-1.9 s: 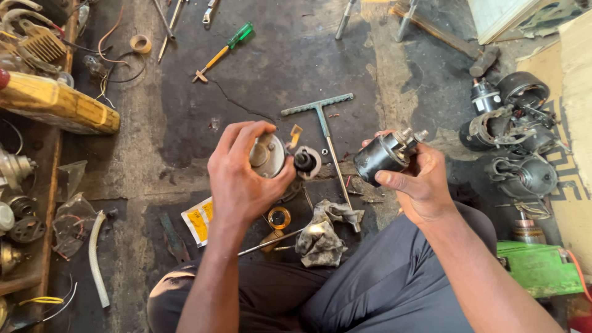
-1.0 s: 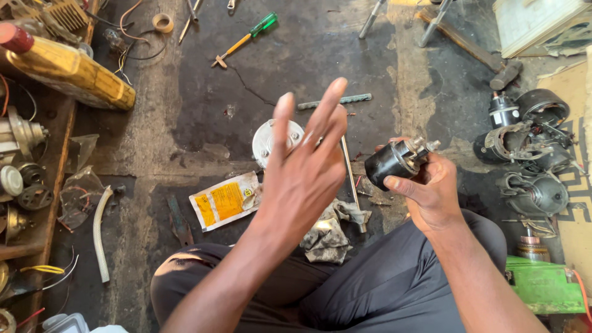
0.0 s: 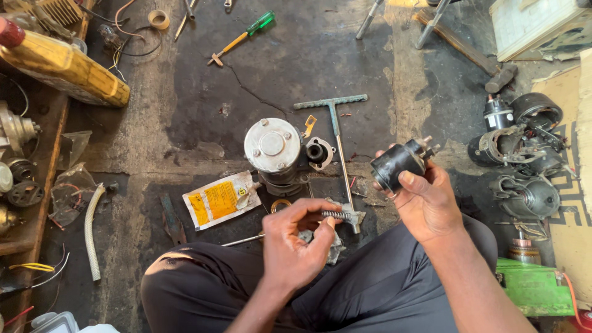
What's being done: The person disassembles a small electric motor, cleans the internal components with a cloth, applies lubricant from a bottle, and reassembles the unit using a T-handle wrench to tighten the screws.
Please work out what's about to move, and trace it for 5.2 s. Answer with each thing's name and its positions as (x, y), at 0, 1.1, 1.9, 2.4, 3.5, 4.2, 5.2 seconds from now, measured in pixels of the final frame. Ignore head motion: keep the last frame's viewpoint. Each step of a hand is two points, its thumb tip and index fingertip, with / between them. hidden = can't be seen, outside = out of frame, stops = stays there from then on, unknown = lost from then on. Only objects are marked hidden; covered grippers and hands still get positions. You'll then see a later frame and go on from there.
starter motor with silver housing: (278, 157) (278, 157) (278, 157) (278, 157) (273, 154) (271, 141) (257, 151)
black cylindrical solenoid: (401, 164) (375, 175) (356, 181) (337, 127) (327, 135) (320, 139) (341, 153)
small coil spring: (337, 215) (356, 196) (316, 207) hidden hidden hidden hidden
left hand: (328, 218)/(335, 205) (356, 210)/(348, 193) (331, 201)/(325, 192) (335, 180)/(315, 155) (320, 173)/(301, 163) (275, 136)/(277, 113) (310, 151)/(310, 147)
right hand: (403, 176)/(395, 149) (399, 167)/(374, 166) (349, 201)/(354, 164) (329, 147)/(333, 126) (315, 160)/(322, 115) (304, 158)/(317, 119) (315, 168)/(326, 135)

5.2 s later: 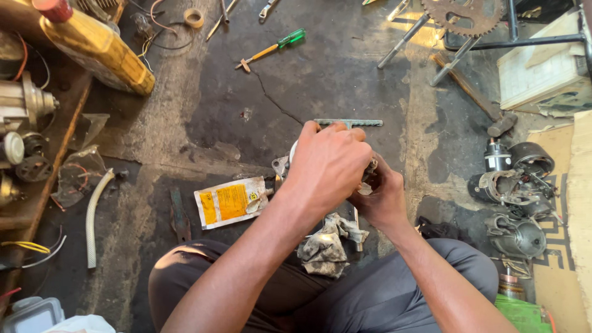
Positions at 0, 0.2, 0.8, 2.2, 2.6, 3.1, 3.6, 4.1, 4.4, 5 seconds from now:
starter motor with silver housing: (292, 162) (292, 164) (280, 160) (307, 175) (304, 175) (318, 175) (322, 175) (322, 173) (320, 170) (317, 167)
black cylindrical solenoid: (370, 174) (371, 169) (357, 167) (283, 169) (288, 170) (291, 166) (296, 170) stops
small metal screw: hidden hidden hidden hidden hidden hidden (388, 170) (336, 177) (335, 178) (343, 179)
left hand: (351, 169)/(351, 165) (355, 164)/(355, 163) (352, 176)/(352, 162) (285, 197)/(298, 147) (285, 197)/(314, 163) (288, 197)/(318, 162) (294, 196)/(324, 161) (295, 194)/(327, 161) (295, 194)/(326, 159) (289, 193)/(319, 157)
right hand: (343, 185)/(356, 155) (336, 187)/(339, 172) (323, 177)/(329, 169) (312, 194)/(311, 155) (317, 198)/(311, 148) (386, 238)/(373, 223) (398, 171)/(389, 161) (345, 177)/(345, 168) (341, 181)/(343, 174) (342, 185)/(351, 174)

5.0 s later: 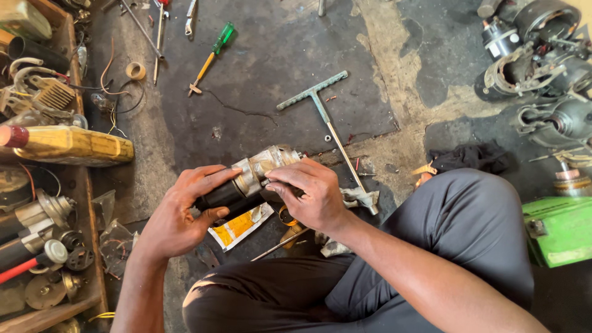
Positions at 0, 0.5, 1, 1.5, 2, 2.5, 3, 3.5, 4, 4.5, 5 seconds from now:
starter motor with silver housing: (261, 169) (261, 166) (268, 161) (278, 156) (273, 157) (272, 159) (272, 159) (271, 157) (266, 165) (268, 163) (263, 166)
black cylindrical solenoid: (220, 192) (220, 189) (234, 188) (239, 181) (238, 180) (235, 179) (234, 178) (232, 178) (236, 189) (237, 191) (235, 195)
small metal screw: (265, 182) (265, 180) (274, 176) (282, 171) (281, 170) (277, 172) (275, 174) (273, 175) (271, 177) (271, 176) hidden
left hand: (225, 216)/(233, 171) (225, 211)/(232, 164) (253, 194)/(236, 155) (255, 191)/(244, 150) (257, 191)/(243, 150) (251, 194)/(243, 150) (253, 196)/(242, 150) (251, 193)/(241, 148) (260, 199)/(269, 157) (259, 195)/(269, 159) (262, 194)/(266, 159)
right hand: (270, 187)/(269, 174) (268, 185)/(271, 174) (278, 179)/(280, 170) (284, 177)/(285, 169) (283, 176)/(285, 169) (281, 180)/(281, 171) (280, 181)/(279, 173) (280, 179)/(279, 171) (275, 183)/(275, 175) (277, 185)/(276, 179) (281, 186)/(277, 170)

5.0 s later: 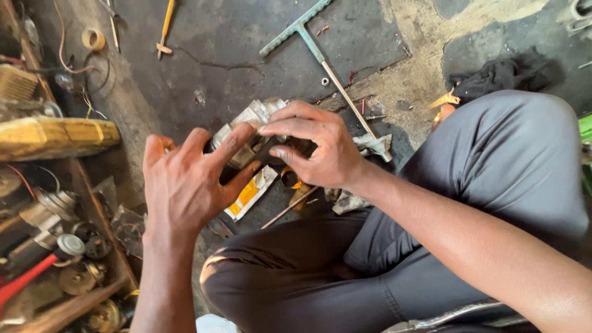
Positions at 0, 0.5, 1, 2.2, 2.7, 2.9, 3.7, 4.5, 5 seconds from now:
starter motor with silver housing: (248, 131) (257, 143) (249, 157) (243, 149) (246, 149) (249, 148) (245, 149) (248, 147) (242, 153)
metal pliers: (439, 319) (439, 319) outside (371, 113) (360, 149) stops
long steel T-handle screwdriver: (290, 207) (290, 207) (290, 207) (290, 207) (287, 212) (288, 211) (328, 198) (376, 240) (546, 79)
dirty grey cloth rag: (352, 190) (352, 190) (352, 190) (352, 190) (352, 190) (352, 190) (319, 251) (399, 304) (427, 331)
short brass-coloured cylinder: (300, 198) (300, 198) (300, 198) (300, 198) (277, 198) (271, 190) stops
left hand: (255, 164)/(250, 122) (253, 169)/(245, 129) (245, 171)/(234, 134) (242, 165)/(235, 124) (241, 164)/(234, 123) (242, 161)/(234, 120) (237, 159)/(228, 119) (240, 161)/(231, 120) (239, 166)/(231, 124)
right hand: (274, 151)/(264, 133) (289, 175)/(286, 167) outside/(407, 325) (386, 135)/(385, 134) (291, 203)/(291, 201) (297, 203)/(302, 200) (333, 194)/(319, 200) (431, 258)/(409, 234) outside

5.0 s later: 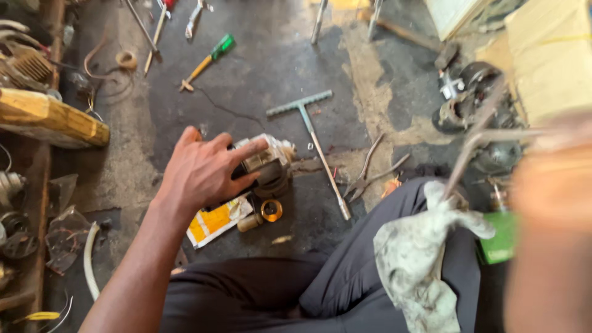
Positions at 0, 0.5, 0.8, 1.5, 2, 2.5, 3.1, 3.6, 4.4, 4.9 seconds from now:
long steel T-handle screwdriver: (467, 153) (471, 136) (474, 125) (376, 129) (343, 135) (339, 133) (336, 127) (336, 126) (337, 136) (334, 128)
dirty grey cloth rag: (418, 259) (388, 241) stops

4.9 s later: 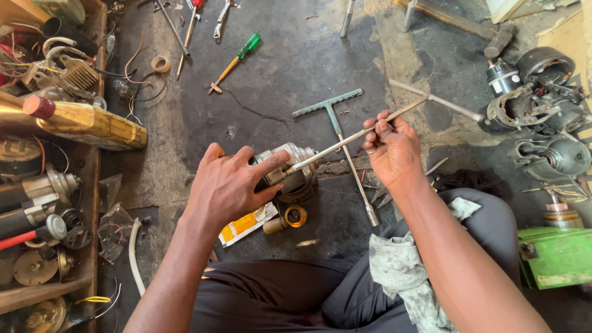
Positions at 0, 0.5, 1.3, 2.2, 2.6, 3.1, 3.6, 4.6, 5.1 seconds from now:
starter motor with silver housing: (289, 172) (292, 171) (279, 176) (276, 176) (275, 170) (281, 163) stops
small metal screw: hidden hidden hidden hidden (305, 174) (288, 176) stops
long steel T-handle screwdriver: (359, 134) (362, 130) (298, 326) hidden hidden hidden hidden hidden hidden
left hand: (280, 187)/(285, 155) (279, 188)/(284, 155) (272, 194)/(276, 155) (268, 195)/(269, 154) (277, 184)/(278, 163) (269, 182)/(276, 173) stops
right hand: (377, 121)/(382, 118) (386, 113)/(383, 114) (382, 317)/(376, 321) (361, 177)/(358, 173) (308, 182)/(308, 168) (296, 182)/(294, 168) (295, 178)/(291, 174) (293, 178)/(289, 180) (293, 179)/(289, 179)

